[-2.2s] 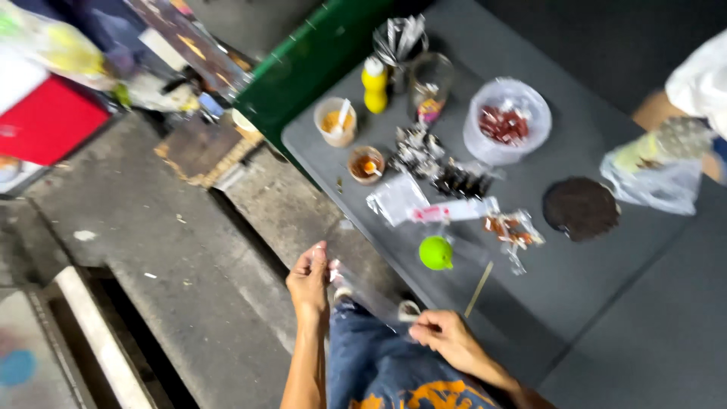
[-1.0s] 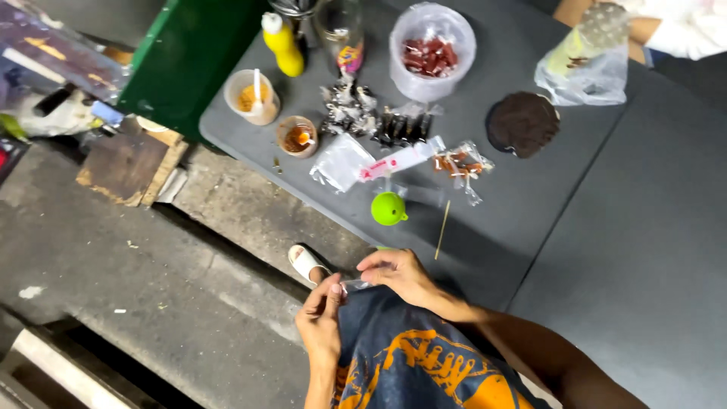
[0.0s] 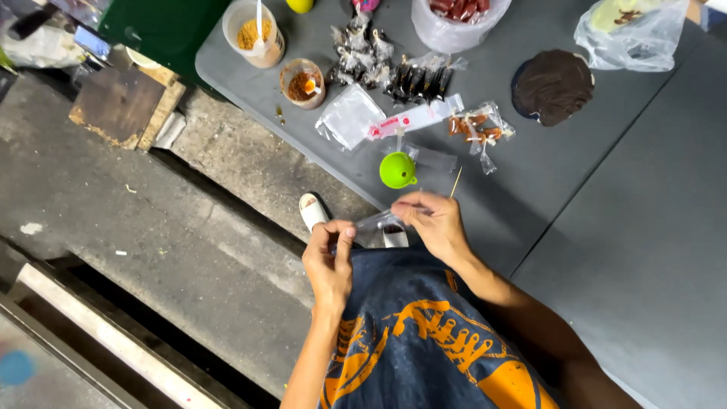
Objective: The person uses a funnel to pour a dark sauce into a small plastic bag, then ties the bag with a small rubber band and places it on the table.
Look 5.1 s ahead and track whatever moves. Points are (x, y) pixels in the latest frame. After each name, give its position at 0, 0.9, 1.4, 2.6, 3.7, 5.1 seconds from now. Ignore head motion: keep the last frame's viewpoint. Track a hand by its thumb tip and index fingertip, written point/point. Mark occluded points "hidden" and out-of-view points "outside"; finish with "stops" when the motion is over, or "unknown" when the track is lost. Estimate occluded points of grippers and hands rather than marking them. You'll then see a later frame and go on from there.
narrow clear plastic bag: (376, 224) (416, 223) (398, 207) (357, 194) (340, 228) (403, 201)
left hand: (350, 225)/(350, 226) (380, 230)/(364, 213) (375, 230)/(370, 230) (352, 224)/(360, 225) (325, 269)/(334, 266) (366, 250)/(371, 253)
right hand: (391, 209)/(393, 206) (373, 227)/(374, 217) (401, 196)/(400, 196) (402, 193)/(391, 199) (346, 197)/(349, 199) (421, 162)/(420, 159)

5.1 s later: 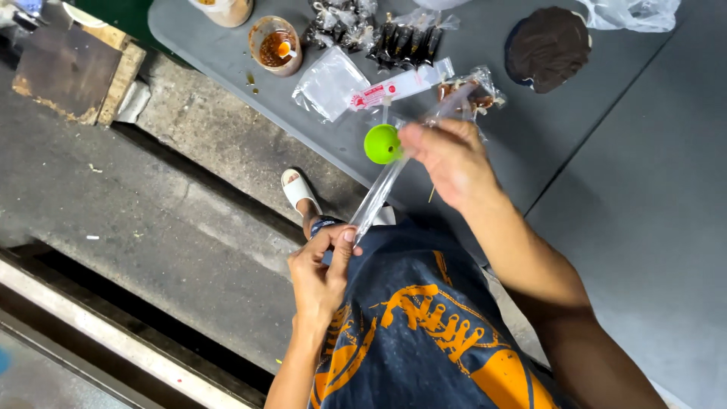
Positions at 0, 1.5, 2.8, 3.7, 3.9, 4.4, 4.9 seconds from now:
narrow clear plastic bag: (392, 176) (468, 127) (394, 108) (422, 119) (425, 125) stops
left hand: (353, 231)/(359, 234) (388, 176)/(375, 142) (391, 149)/(384, 137) (385, 149)/(386, 145) (386, 148)/(389, 141) (387, 145)/(385, 129) (390, 145)/(390, 134)
right hand: (411, 132)/(411, 128) (394, 153)/(394, 147) (391, 155)/(393, 138) (399, 148)/(397, 156) (401, 151)/(399, 152) (401, 144)/(401, 141) (404, 150)/(403, 143)

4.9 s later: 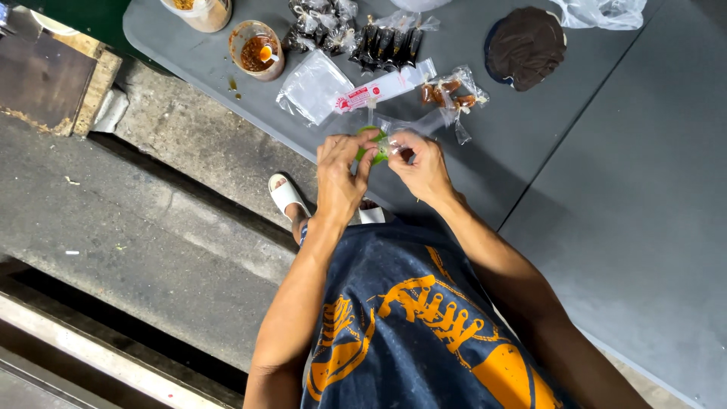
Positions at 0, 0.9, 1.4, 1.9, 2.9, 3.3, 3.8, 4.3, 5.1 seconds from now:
narrow clear plastic bag: (413, 128) (462, 159) (455, 144) (438, 133) (440, 143) (424, 147) (412, 147) (426, 165) (420, 169)
left hand: (378, 149)/(378, 139) (386, 163)/(374, 160) (390, 166)/(382, 162) (357, 157)/(352, 150) (379, 177)/(361, 150) (380, 170)/(364, 145) (380, 158)/(372, 145) (376, 157)/(375, 141) (376, 152)/(375, 147)
right hand: (392, 154)/(391, 147) (395, 142)/(389, 140) (394, 154)/(390, 148) (401, 148)/(399, 143) (388, 150)/(394, 146) (380, 154)/(382, 151) (375, 177)/(378, 134) (377, 150)/(371, 142) (379, 156)/(376, 140)

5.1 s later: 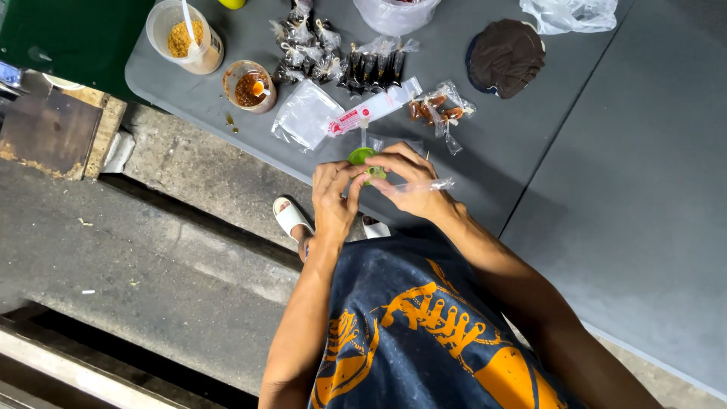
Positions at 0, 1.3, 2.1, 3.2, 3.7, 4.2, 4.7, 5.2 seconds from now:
narrow clear plastic bag: (411, 185) (380, 157) (364, 186) (376, 179) (377, 187) (361, 233) (349, 246) (282, 246)
green plastic funnel: (365, 164) (365, 164) (365, 164) (365, 164) (368, 167) (348, 187) (344, 186) (298, 211)
left hand: (367, 173)/(365, 168) (369, 174)/(368, 166) (371, 171)/(371, 156) (372, 172)/(374, 158) (345, 189)/(351, 189) (354, 218)/(356, 209) (342, 219)/(350, 207) (289, 232)/(295, 228)
right hand: (370, 177)/(365, 162) (381, 182)/(378, 161) (379, 169)/(375, 162) (379, 172)/(376, 154) (379, 173)/(375, 168) (363, 218)/(356, 219) (332, 213)/(310, 169) (258, 237)/(220, 186)

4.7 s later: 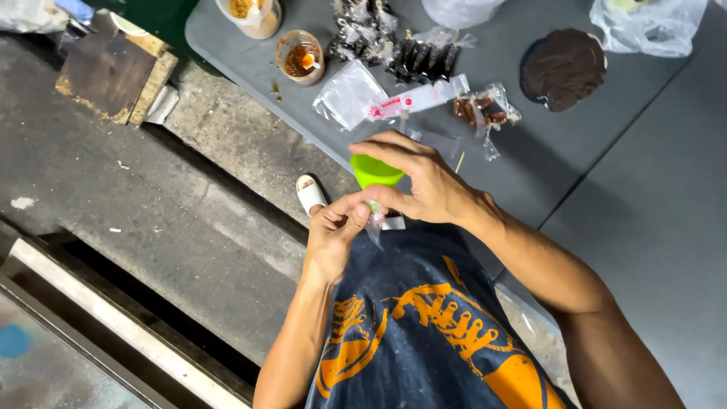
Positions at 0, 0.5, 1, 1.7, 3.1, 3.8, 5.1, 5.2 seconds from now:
narrow clear plastic bag: (375, 227) (310, 216) hidden hidden hidden hidden hidden hidden
green plastic funnel: (376, 172) (325, 187) (282, 145) (255, 134) (279, 94) (274, 89) (243, 56) (249, 59)
sauce-stained white plastic spoon: (312, 62) (312, 62) (314, 64) (314, 63) (301, 45) (234, 56) (193, 14) outside
left hand: (371, 201)/(381, 191) (318, 205)/(324, 202) (240, 133)/(244, 131) (216, 114)/(221, 112) (243, 80)/(247, 77) (226, 65)/(231, 58) (201, 36)/(200, 28) (200, 40)/(201, 33)
right hand: (365, 192)/(353, 145) (290, 203)/(264, 148) (300, 60)/(309, 53) (303, 48)/(301, 45) (292, 24)/(288, 17) (205, 16)/(205, 26) outside outside

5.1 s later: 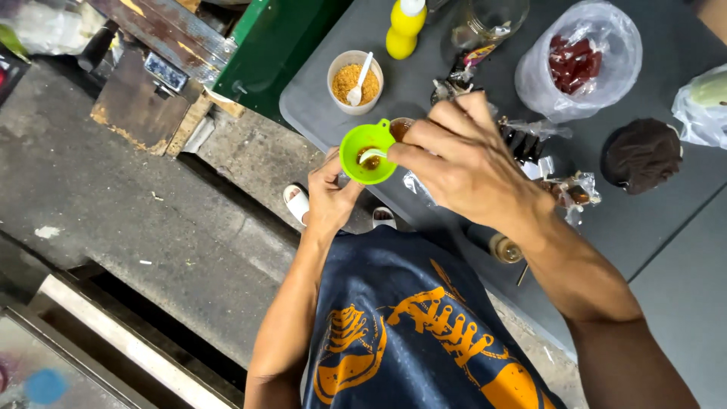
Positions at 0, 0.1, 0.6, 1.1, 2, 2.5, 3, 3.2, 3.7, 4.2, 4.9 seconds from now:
green plastic funnel: (369, 153) (373, 156) (371, 159) (377, 155) (371, 159) (363, 121) (366, 103) (365, 100) (349, 124) (368, 178) (369, 171)
sauce-stained white plastic spoon: (379, 155) (385, 145) (394, 150) (388, 161) (392, 158) (380, 125) (382, 111) (382, 109) (457, 103) (411, 139) (429, 137)
left hand: (374, 167)/(371, 158) (371, 169)/(370, 161) (371, 173)/(369, 166) (378, 173)/(378, 161) (376, 175)/(371, 162) (370, 151)/(372, 139) (374, 144)/(377, 130) (375, 140)/(377, 132) (359, 149)/(356, 135) (361, 183)/(358, 173) (368, 182)/(362, 173)
right hand: (401, 141)/(385, 146) (408, 139)/(404, 144) (420, 159)/(416, 158) (407, 162)/(405, 165) (420, 166)/(412, 158) (392, 122)/(395, 124) (396, 93)/(397, 100) (392, 97)/(396, 99) (488, 105)/(483, 101) (415, 137)/(415, 137) (454, 135)/(449, 129)

